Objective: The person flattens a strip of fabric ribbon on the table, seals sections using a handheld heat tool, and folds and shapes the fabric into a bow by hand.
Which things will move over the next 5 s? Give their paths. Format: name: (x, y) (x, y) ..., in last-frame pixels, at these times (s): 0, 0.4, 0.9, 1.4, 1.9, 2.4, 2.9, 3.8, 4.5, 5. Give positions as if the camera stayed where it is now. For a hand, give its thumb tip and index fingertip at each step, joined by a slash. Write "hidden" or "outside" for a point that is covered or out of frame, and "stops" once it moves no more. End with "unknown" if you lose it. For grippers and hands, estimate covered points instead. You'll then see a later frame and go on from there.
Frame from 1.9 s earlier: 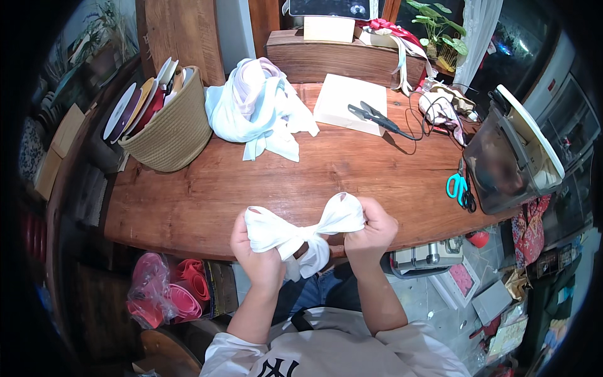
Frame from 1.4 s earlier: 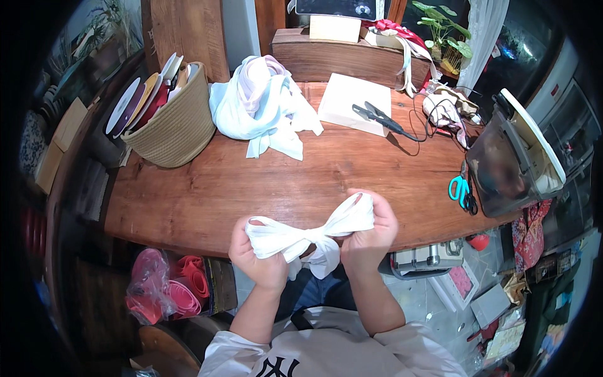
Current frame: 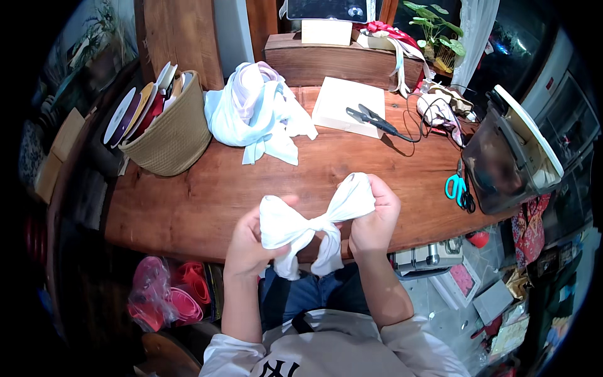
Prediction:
white fabric bow: (318, 224) (300, 217) (314, 236) (315, 245) (304, 248) (312, 242) (304, 244) (299, 240) (295, 232) (283, 231)
left hand: (297, 239)/(292, 199) (291, 219)/(286, 207) (305, 242)/(293, 218) (309, 233)/(306, 230) (289, 228)/(287, 227) (267, 220)/(262, 202) (282, 235)/(278, 237) (270, 225)/(274, 222) (272, 237)/(275, 223) (265, 228)/(270, 227)
right hand: (347, 189)/(343, 183) (337, 203)/(346, 187) (340, 209)/(350, 201) (328, 224)/(340, 221) (337, 233)/(333, 216) (331, 223)/(327, 216) (342, 220)/(335, 213) (323, 222)/(321, 220) (332, 209)/(323, 213) (323, 231)/(330, 202)

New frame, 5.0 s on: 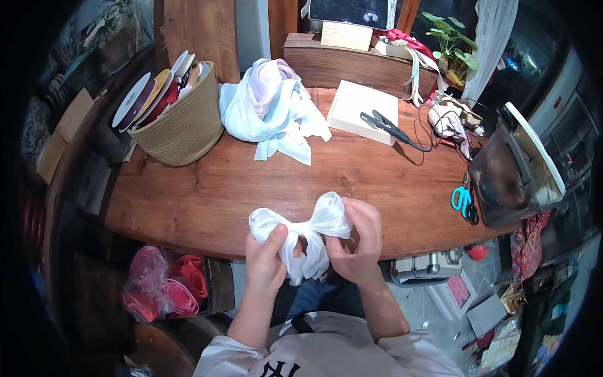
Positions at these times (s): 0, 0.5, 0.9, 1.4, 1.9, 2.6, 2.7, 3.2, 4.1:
white fabric bow: (302, 229) (310, 241) (313, 243) (306, 226) (227, 217) (136, 148) (119, 164) (133, 154) (133, 154)
pile of pale blue and lilac fabric: (269, 107) (269, 107) (269, 107) (269, 107) (269, 107) (269, 107) (269, 107) (270, 95) (281, 119)
left hand: (280, 225)/(284, 224) (289, 234)/(287, 227) (294, 238)/(291, 230) (277, 217)/(283, 211) (218, 220)/(213, 207) (123, 150)/(127, 153) (120, 162)/(116, 166) (224, 95)/(224, 76) outside
right hand: (337, 232)/(349, 204) (347, 217)/(349, 198) (351, 216)/(354, 199) (325, 242)/(317, 203) (264, 249)/(264, 221) (290, 193)/(290, 185) (280, 160)/(284, 148) (289, 49)/(289, 55) (357, 109)/(363, 71)

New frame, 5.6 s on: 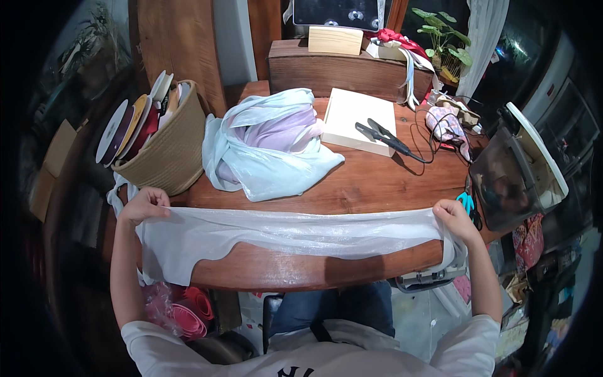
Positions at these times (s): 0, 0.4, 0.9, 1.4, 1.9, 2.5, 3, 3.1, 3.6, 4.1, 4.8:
sheer white fabric strip: (300, 233) (304, 223) (292, 300) (296, 253) (304, 249) (303, 243) (303, 253) (301, 254) (304, 255) (302, 251) (301, 243)
left hand: (170, 216)/(165, 211) (152, 203)/(149, 205) (109, 200)/(105, 202) (153, 200)/(152, 201) (151, 202)/(151, 204) (149, 212)/(147, 211) (155, 243)/(154, 239) (151, 245)/(149, 242) (170, 281)/(165, 265) (176, 273)/(172, 274) (173, 250)/(170, 246)
right hand: (435, 209)/(437, 217) (452, 229)/(457, 218) (478, 230)/(471, 234) (436, 219)/(440, 206) (447, 190)/(448, 189) (454, 175)/(454, 173) (458, 197)/(455, 188) (459, 198)/(457, 188) (446, 232)/(440, 220) (438, 226)/(439, 226) (428, 211)/(428, 203)

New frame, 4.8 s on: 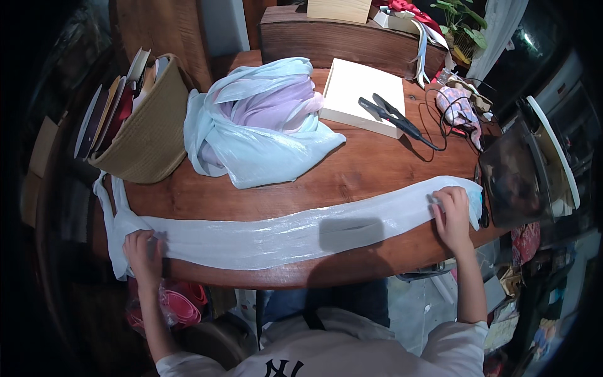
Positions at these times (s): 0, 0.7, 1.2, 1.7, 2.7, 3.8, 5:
sheer white fabric strip: (294, 238) (286, 234) (301, 375) outside outside outside (377, 307)
left hand: (158, 242)/(154, 239) (257, 251)/(258, 248) (263, 349)/(271, 355) outside outside (215, 358)/outside (379, 308)/(393, 299)
right hand: (437, 203)/(437, 195) (316, 255)/(309, 230) outside/(345, 373) (379, 373)/outside outside (482, 343)/(452, 353) (382, 358)/(353, 319)

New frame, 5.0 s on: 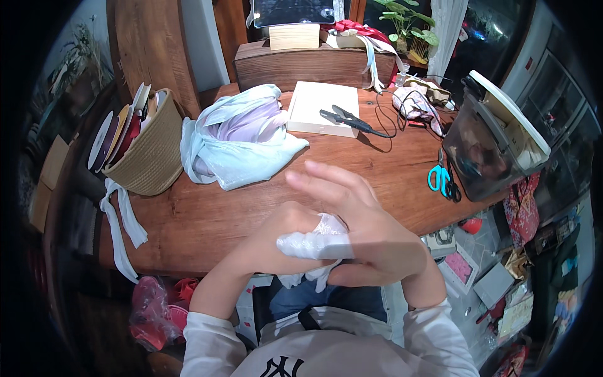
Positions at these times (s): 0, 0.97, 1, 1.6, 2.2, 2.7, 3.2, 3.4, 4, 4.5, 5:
sheer white fabric strip: (320, 241) (300, 263) (301, 262) (294, 255) (289, 240) (290, 235) (291, 242) (293, 244) (308, 239) (297, 251) (298, 253)
left hand: (332, 254)/(340, 242) (307, 272)/(304, 265) (308, 272)/(305, 264) (296, 230)/(294, 237) (276, 216)/(286, 224) (284, 234)/(286, 225) (288, 244)/(288, 237) (291, 252)/(293, 229) (308, 259)/(287, 228) (302, 263)/(289, 238) (302, 248)/(292, 233)
right hand: (326, 281)/(293, 242) (331, 258)/(322, 249) (332, 257)/(321, 246) (309, 272)/(298, 230) (289, 249)/(293, 243) (299, 251)/(300, 242) (303, 251)/(299, 240) (306, 255)/(303, 243) (315, 245)/(314, 229) (313, 257)/(302, 238) (313, 262)/(307, 247)

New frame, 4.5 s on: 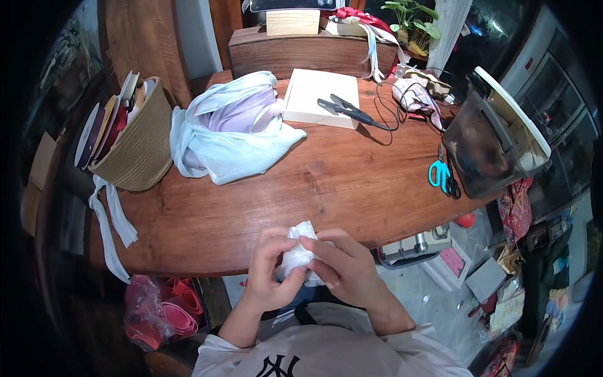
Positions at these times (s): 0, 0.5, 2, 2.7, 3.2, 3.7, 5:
sheer white fabric strip: (299, 254) (299, 255) (299, 245) (296, 241) (299, 245) (286, 230) (279, 252)
left hand: (303, 264)/(290, 240) (302, 248)/(292, 233) (296, 253)/(300, 239) (286, 244)/(275, 238) (271, 236)/(275, 227) (259, 216)/(266, 222) (254, 232)/(262, 234)
right hand: (315, 259)/(304, 240) (315, 264)/(309, 249) (308, 242)/(297, 223) (311, 238)/(312, 219) (336, 224)/(332, 204) (300, 250)/(319, 223) (295, 259)/(297, 252)

